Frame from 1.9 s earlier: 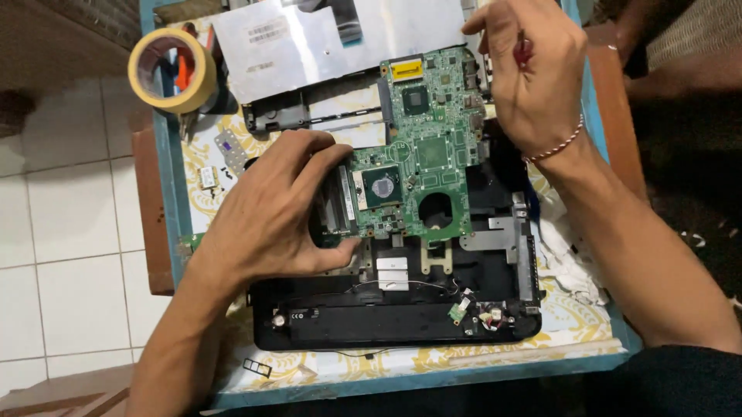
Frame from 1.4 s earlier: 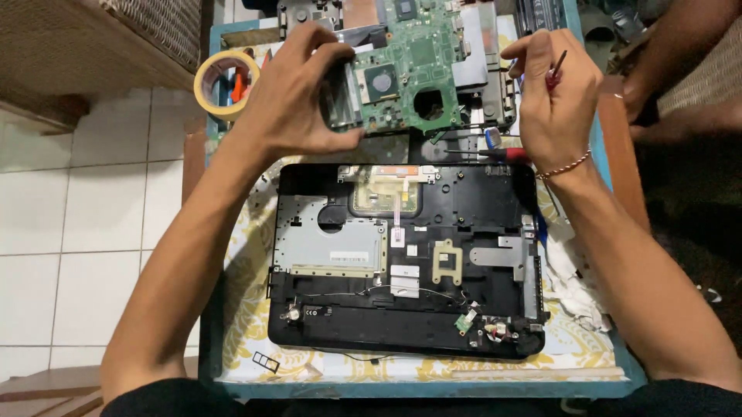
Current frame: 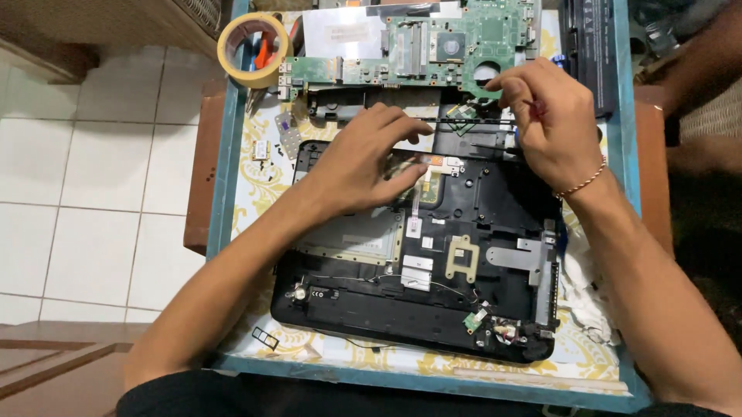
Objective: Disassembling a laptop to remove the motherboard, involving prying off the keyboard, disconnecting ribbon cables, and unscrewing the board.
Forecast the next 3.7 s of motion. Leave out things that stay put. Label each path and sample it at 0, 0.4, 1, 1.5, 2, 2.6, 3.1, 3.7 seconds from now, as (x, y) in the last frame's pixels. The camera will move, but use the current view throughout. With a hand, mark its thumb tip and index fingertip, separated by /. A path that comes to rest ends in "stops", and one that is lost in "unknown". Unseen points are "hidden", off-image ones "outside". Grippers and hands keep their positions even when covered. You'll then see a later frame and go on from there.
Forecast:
black laptop chassis: (417, 247) (410, 245) (407, 241) (406, 236) (409, 241) (416, 248) (413, 252) (398, 262)
small screwdriver with translucent red handle: (538, 110) (505, 124) (503, 123) (498, 119) (481, 142) (466, 151) stops
left hand: (425, 164)/(427, 135) (391, 158)/(396, 138) (382, 170)/(390, 150) (376, 159)/(388, 143) (359, 131)/(362, 148) (296, 184)/(276, 201) (277, 291)/(270, 300) (279, 299)/(282, 300)
right hand: (511, 78)/(492, 90) (481, 106)/(481, 121) (480, 109)/(478, 117) (481, 113)/(475, 119) (457, 151)/(458, 144) (444, 166)/(458, 161) (444, 163)/(464, 162) (445, 166)/(476, 179)

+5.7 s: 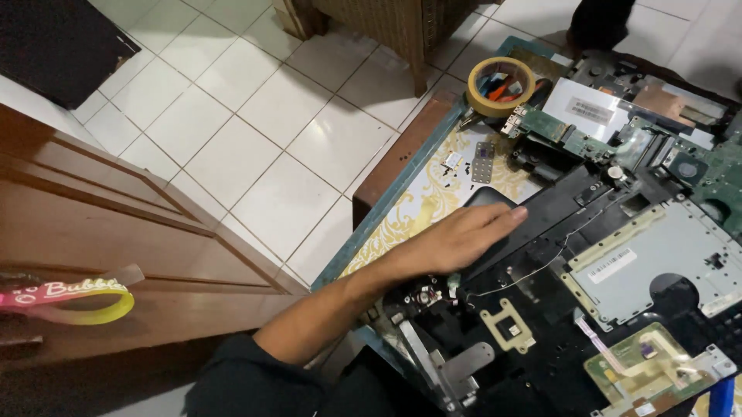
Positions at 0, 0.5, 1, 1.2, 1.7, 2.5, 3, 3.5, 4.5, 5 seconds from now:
black laptop chassis: (568, 307) (570, 322) (541, 318) stops
small screwdriver with translucent red handle: hidden outside (461, 416) outside (482, 406) (508, 381) (491, 370) hidden hidden hidden
left hand: (517, 217)/(514, 236) (539, 208)/(581, 220) (614, 243)/(610, 239) (615, 238)/(611, 237) (603, 259)/(597, 235) (578, 253)/(569, 217) (576, 265)/(572, 222) (573, 269)/(578, 223) (570, 271)/(571, 227) (570, 272)/(573, 227)

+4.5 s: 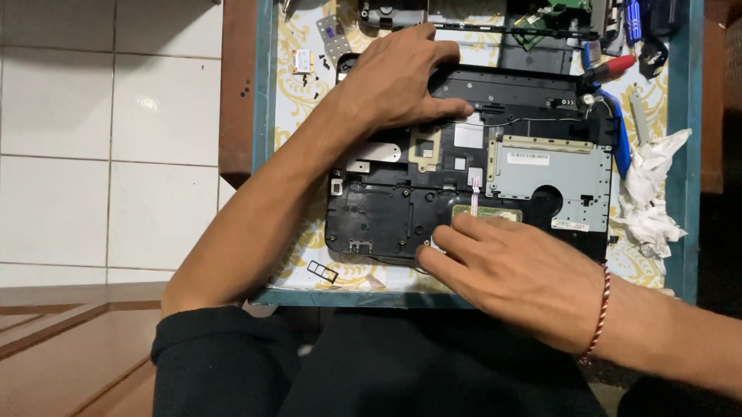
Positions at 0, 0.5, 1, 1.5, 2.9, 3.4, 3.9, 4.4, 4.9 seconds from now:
small screwdriver with translucent red handle: hidden hidden hidden hidden hidden (452, 231) (440, 250) (447, 243) (567, 101)
left hand: (473, 109)/(451, 63) (474, 111)/(453, 62) (475, 112)/(453, 62) (474, 111)/(452, 62) (472, 99)/(452, 59) (471, 99)/(450, 59) (470, 96)/(451, 55) (472, 97)/(450, 55) (541, 110)/(555, 105)
right hand: (480, 264)/(440, 265) (470, 265)/(452, 265) (444, 266)/(459, 257) (470, 261)/(450, 251) (463, 261)/(457, 247) (463, 237)/(442, 213) (442, 252)/(448, 236) (446, 246)/(454, 239) (564, 98)/(565, 101)

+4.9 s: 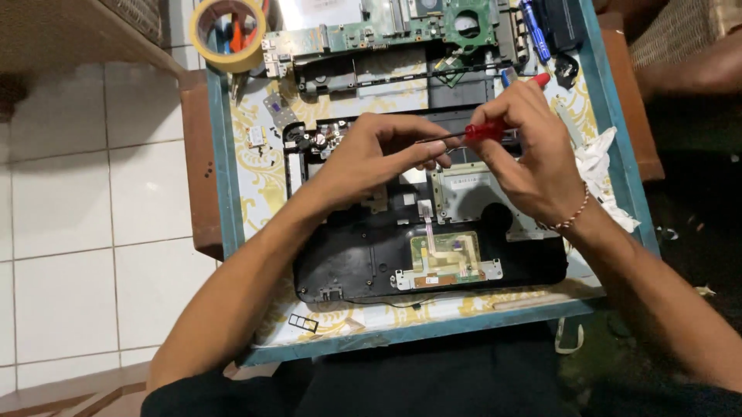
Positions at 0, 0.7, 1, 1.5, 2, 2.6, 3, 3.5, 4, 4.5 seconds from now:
small screwdriver with translucent red handle: (478, 133) (476, 144) (485, 124) (470, 132) (537, 90) (453, 273) (442, 279) (432, 280) (422, 288) hidden
left hand: (445, 151)/(460, 142) (435, 151)/(434, 151) (258, 126)/(264, 117) (232, 170)/(240, 168) (347, 133)/(340, 118) (403, 243)/(408, 223) stops
right hand: (475, 131)/(475, 134) (479, 147)/(463, 141) (484, 128)/(473, 127) (470, 136)/(465, 139) (550, 103)/(551, 95) (456, 282)/(460, 265) (446, 291)/(446, 270) (435, 287)/(440, 274) (426, 299)/(417, 290) (402, 313)/(403, 309)

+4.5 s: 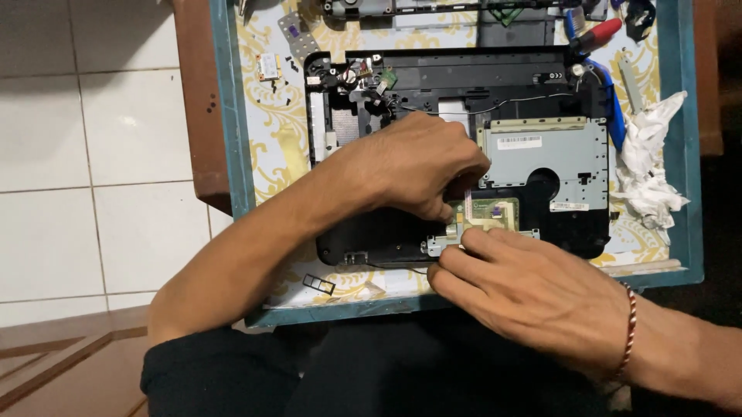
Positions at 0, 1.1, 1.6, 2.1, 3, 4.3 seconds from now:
small screwdriver with translucent red handle: hidden hidden hidden hidden (561, 205) (582, 200)
left hand: (442, 212)/(448, 192) (442, 212)/(450, 194) (442, 212)/(450, 193) (443, 216)/(448, 194) (481, 228)/(483, 212) (243, 119)/(255, 109)
right hand: (450, 289)/(449, 284) (480, 271)/(480, 263) (471, 244)/(474, 246) (481, 270)/(461, 265) (556, 221)/(560, 190) (589, 205)/(593, 194)

